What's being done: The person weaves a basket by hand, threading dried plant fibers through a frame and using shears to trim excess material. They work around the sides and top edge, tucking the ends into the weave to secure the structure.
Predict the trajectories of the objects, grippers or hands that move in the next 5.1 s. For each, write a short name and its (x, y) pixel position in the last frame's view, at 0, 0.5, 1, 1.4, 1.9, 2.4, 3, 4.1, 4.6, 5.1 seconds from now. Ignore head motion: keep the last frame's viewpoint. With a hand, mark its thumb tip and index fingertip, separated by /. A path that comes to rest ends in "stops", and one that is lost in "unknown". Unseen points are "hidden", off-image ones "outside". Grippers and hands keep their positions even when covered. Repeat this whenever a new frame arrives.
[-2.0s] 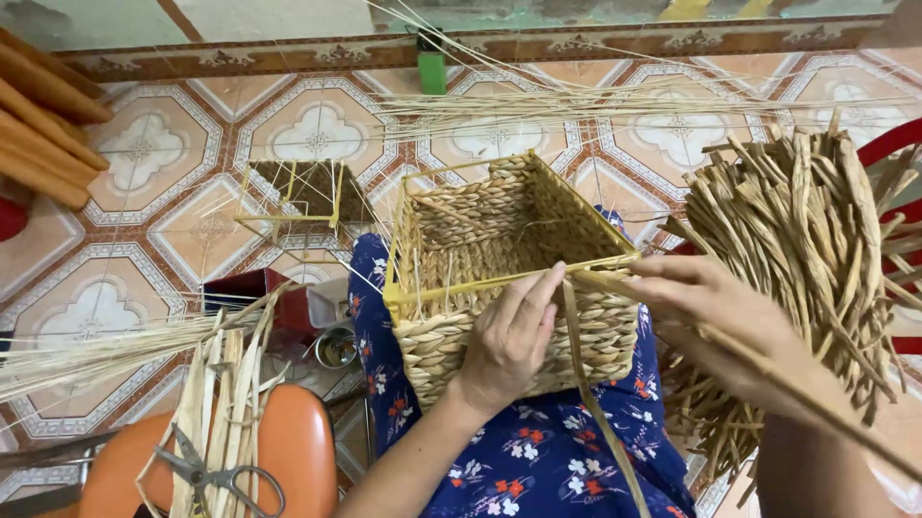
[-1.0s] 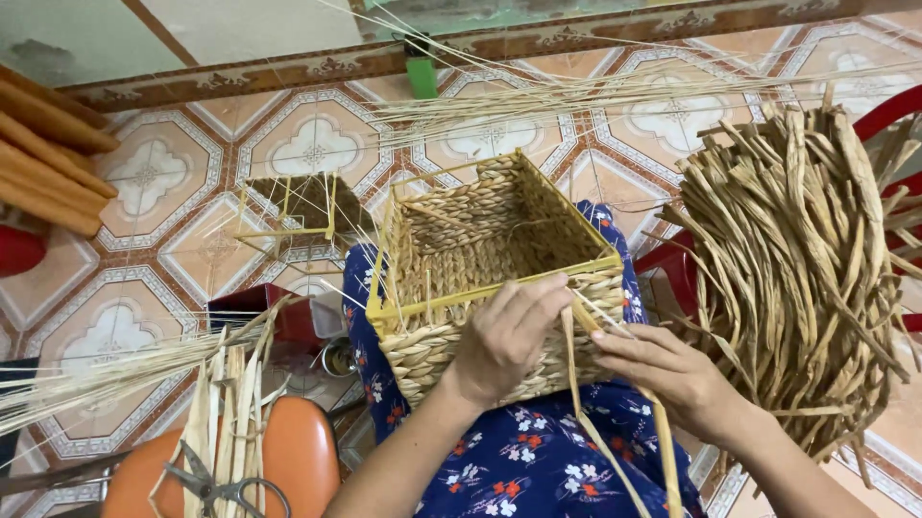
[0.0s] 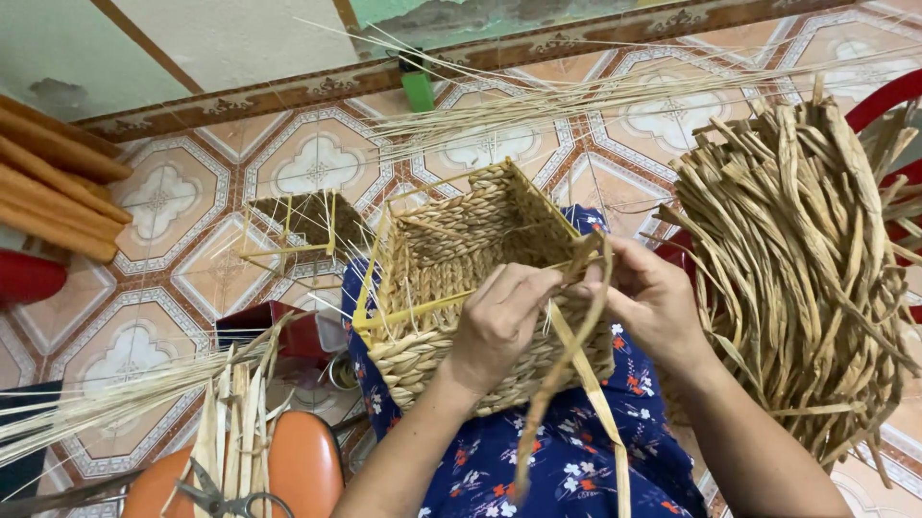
dried fiber strand: (601, 406) (598, 402) (599, 399) (697, 369) (748, 345) (733, 344) (609, 344) (631, 348) (617, 356) (623, 351)
dried fiber strand: (569, 353) (752, 286) (649, 280) (579, 280) (578, 285) (578, 289) (591, 276) (659, 269) (630, 295) (647, 290)
left hand: (546, 291)/(555, 273) (544, 293)/(559, 270) (542, 276)/(548, 261) (556, 289)/(567, 271) (557, 289)/(564, 274) (561, 274)/(563, 267) (520, 270)/(523, 256) (557, 311)/(578, 294) (555, 327)/(577, 308) (560, 327)/(581, 310)
right hand: (584, 287)/(579, 251) (701, 286)/(678, 277) (585, 347)/(589, 318) (598, 272)/(596, 261) (609, 263)/(601, 249) (587, 305)/(582, 294) (614, 277)/(617, 271) (725, 297)/(712, 282) (655, 308)/(640, 304) (681, 287)/(668, 284)

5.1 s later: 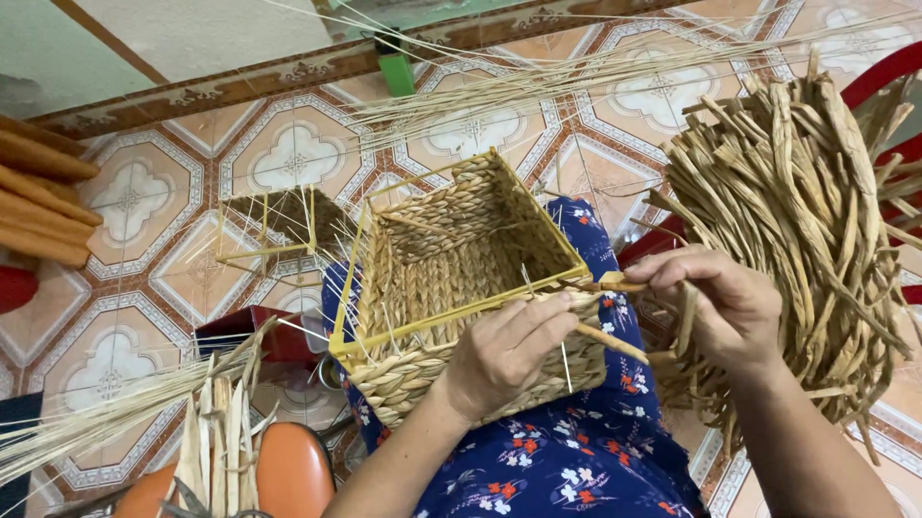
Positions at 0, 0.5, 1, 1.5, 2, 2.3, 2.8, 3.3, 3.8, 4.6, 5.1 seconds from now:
metal shears: (202, 508) (202, 508) (202, 508) (202, 508) (202, 508) (202, 508) (202, 508) (202, 508) (202, 508) outside outside
dried fiber strand: (619, 345) (622, 331) (615, 346) (615, 345) (604, 315) (621, 301) (633, 288) (602, 306) stops
dried fiber strand: (641, 285) (656, 270) (648, 290) (647, 289) (616, 197) (603, 216) (618, 214) (688, 203) (661, 224) (630, 227) (630, 227)
left hand: (551, 329)/(572, 311) (557, 325)/(569, 298) (556, 335)/(575, 303) (561, 333)/(573, 309) (575, 336)/(564, 313) (591, 331)/(569, 315) (585, 312)/(593, 279) (546, 303)/(512, 256) (562, 285)/(553, 271) (177, 485)/(156, 500) outside
right hand: (676, 281)/(662, 278) (643, 262)/(629, 243) (588, 268)/(578, 260) (585, 268)/(582, 270) (638, 194)/(635, 203) (601, 226)/(591, 234) (631, 188)/(633, 197) (741, 175)/(739, 184) (711, 194)/(714, 206) (712, 229)/(705, 232) (749, 233)/(744, 240)

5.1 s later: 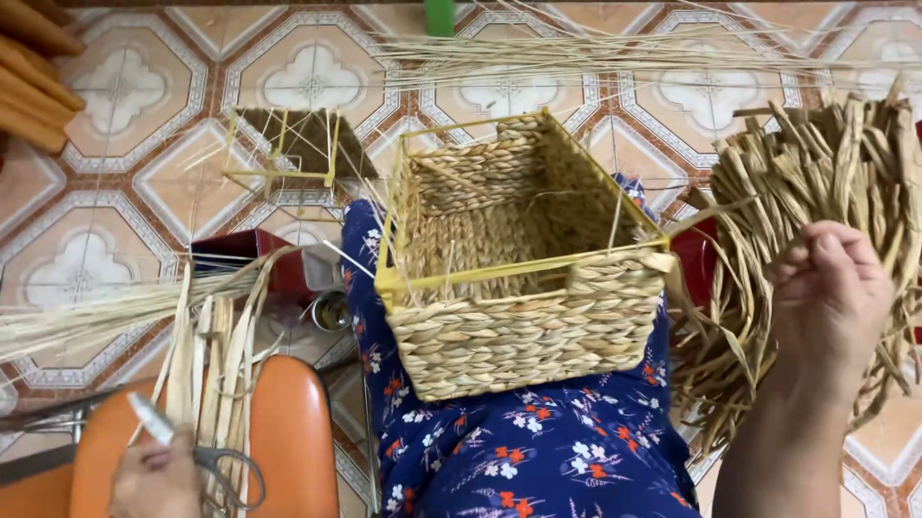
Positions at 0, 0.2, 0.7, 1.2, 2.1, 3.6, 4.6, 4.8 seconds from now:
metal shears: (194, 453) (117, 483) (456, 395) (741, 327) (713, 250) (638, 321) (621, 350) (524, 364)
left hand: (184, 436)/(169, 463) (89, 474)/(57, 493) (447, 375)/(443, 362) (566, 308)/(561, 257) (652, 226)/(652, 217) (616, 261)/(586, 263) (644, 397)/(614, 329) (514, 371)/(519, 348)
right hand: (826, 244)/(819, 250) (830, 304)/(808, 304) (520, 464)/(504, 384) (745, 374)/(729, 310) (739, 286)/(693, 216) (657, 347)/(634, 291) (608, 376)/(639, 322) (560, 407)/(565, 351)

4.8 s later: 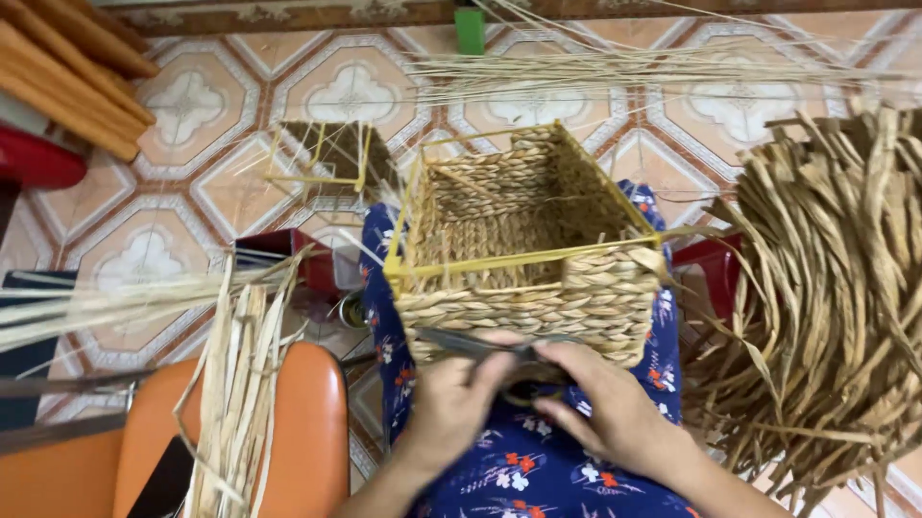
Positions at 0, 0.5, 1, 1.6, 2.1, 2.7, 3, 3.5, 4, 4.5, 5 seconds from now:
woven basket with yellow frame: (526, 252) (526, 252) (526, 252) (517, 250) (525, 265) (562, 271) (552, 243) (566, 233) stops
metal shears: (511, 357) (200, 458) (212, 446) stops
dried fiber strand: (677, 288) (677, 288) (664, 260) (684, 217) (564, 146) (593, 163) (557, 198) (526, 174) (530, 176) (496, 180) (443, 194)
dried fiber strand: (699, 230) (699, 230) (699, 230) (699, 230) (608, 192) (561, 269) (468, 282) (478, 278) (449, 239) (445, 258) (465, 285)
left hand: (502, 362)/(509, 342) (187, 439)/(163, 450) (236, 396)/(231, 365) (663, 243)/(645, 217) (477, 226)/(480, 209) (431, 186)/(451, 165) (398, 216)/(406, 201) (408, 210)/(404, 188) (411, 207)/(403, 196) (421, 202)/(425, 193) (425, 205)/(432, 195)
right hand: (547, 402)/(551, 346) (690, 277)/(687, 261) (682, 285)/(685, 271) (649, 213)/(649, 203) (729, 216)/(727, 198) (727, 241)/(716, 238) (692, 234)/(713, 212) (597, 228)/(596, 212) (476, 260)/(465, 240) (436, 236)/(433, 203) (505, 234)/(511, 218)

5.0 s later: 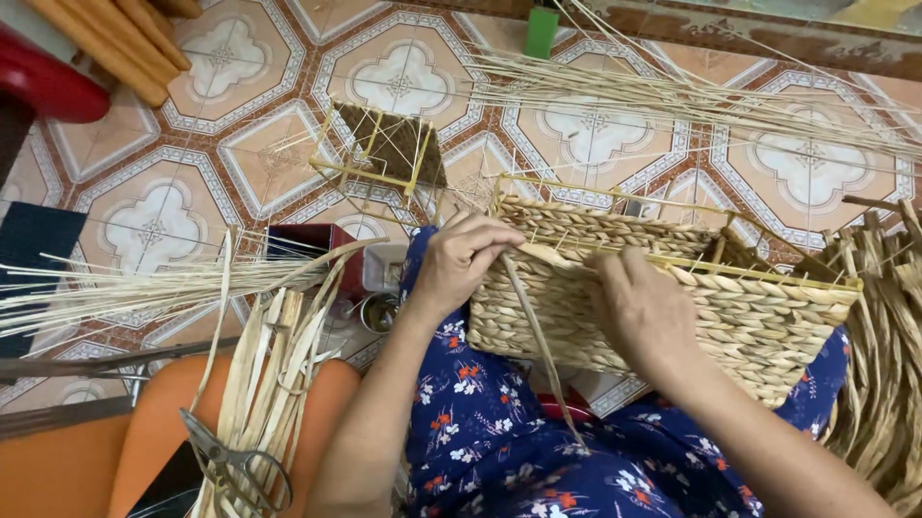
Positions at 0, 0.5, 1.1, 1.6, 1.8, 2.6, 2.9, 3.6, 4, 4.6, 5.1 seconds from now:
dried fiber strand: (562, 262) (569, 264) (563, 276) (569, 276) (590, 263) (751, 313) (594, 267) (593, 264) (584, 373) (597, 378) (603, 372)
dried fiber strand: (543, 345) (618, 254) (652, 372) (677, 415) (649, 383) (558, 279) (592, 313) (663, 267) (616, 214) (620, 256) (619, 275)
left hand: (508, 244)/(519, 236) (527, 241)/(528, 232) (532, 246)/(542, 235) (543, 243)/(547, 227) (548, 254)/(553, 240) (552, 246)/(560, 237) (557, 243)/(566, 238) (572, 261)/(573, 249) (568, 245)/(566, 235) (576, 252)/(577, 244) (580, 255)/(576, 236)
right hand: (586, 289)/(595, 273) (567, 255)/(557, 219) (597, 274)/(604, 242) (593, 313)/(615, 287) (617, 292)/(627, 282) (589, 272)/(592, 246) (626, 288)/(643, 282) (628, 281)/(625, 254) (580, 342)/(585, 331) (633, 273)/(647, 237) (659, 296)/(653, 287)

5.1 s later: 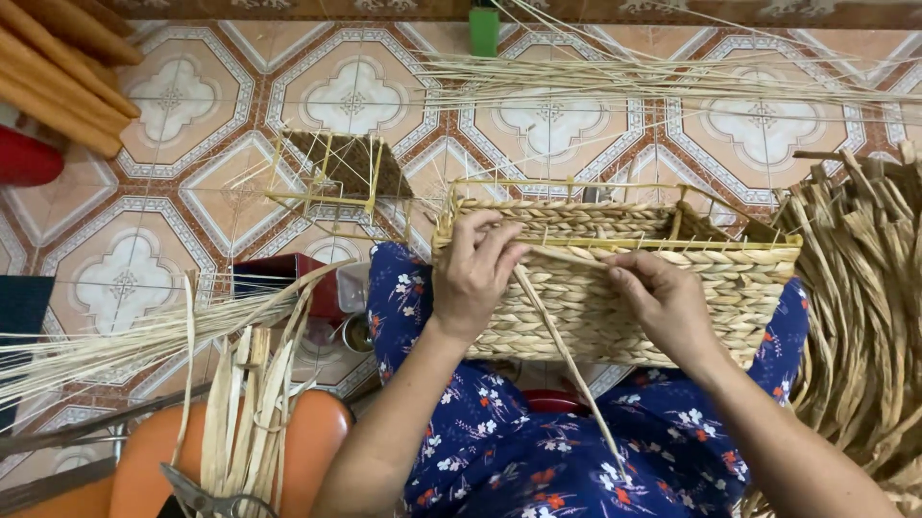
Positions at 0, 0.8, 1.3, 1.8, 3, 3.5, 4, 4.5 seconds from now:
dried fiber strand: (565, 360) (678, 218) (664, 244) (582, 262) (583, 283) (598, 285) (635, 318) (632, 313)
dried fiber strand: (576, 259) (563, 252) (556, 260) (582, 283) (612, 251) (600, 259) stops
left hand: (527, 247)/(519, 229) (543, 263)/(539, 248) (539, 246)/(537, 243) (548, 244)/(553, 237) (563, 257)/(572, 248) (568, 247)/(571, 239) (570, 252)/(565, 241) (552, 252)/(565, 229)
right hand: (612, 275)/(607, 267) (618, 253)/(600, 228) (558, 268)/(558, 253) (615, 287)/(629, 278) (609, 263)/(620, 238) (613, 278)/(630, 274) (798, 288)/(789, 285) (839, 301)/(850, 298)

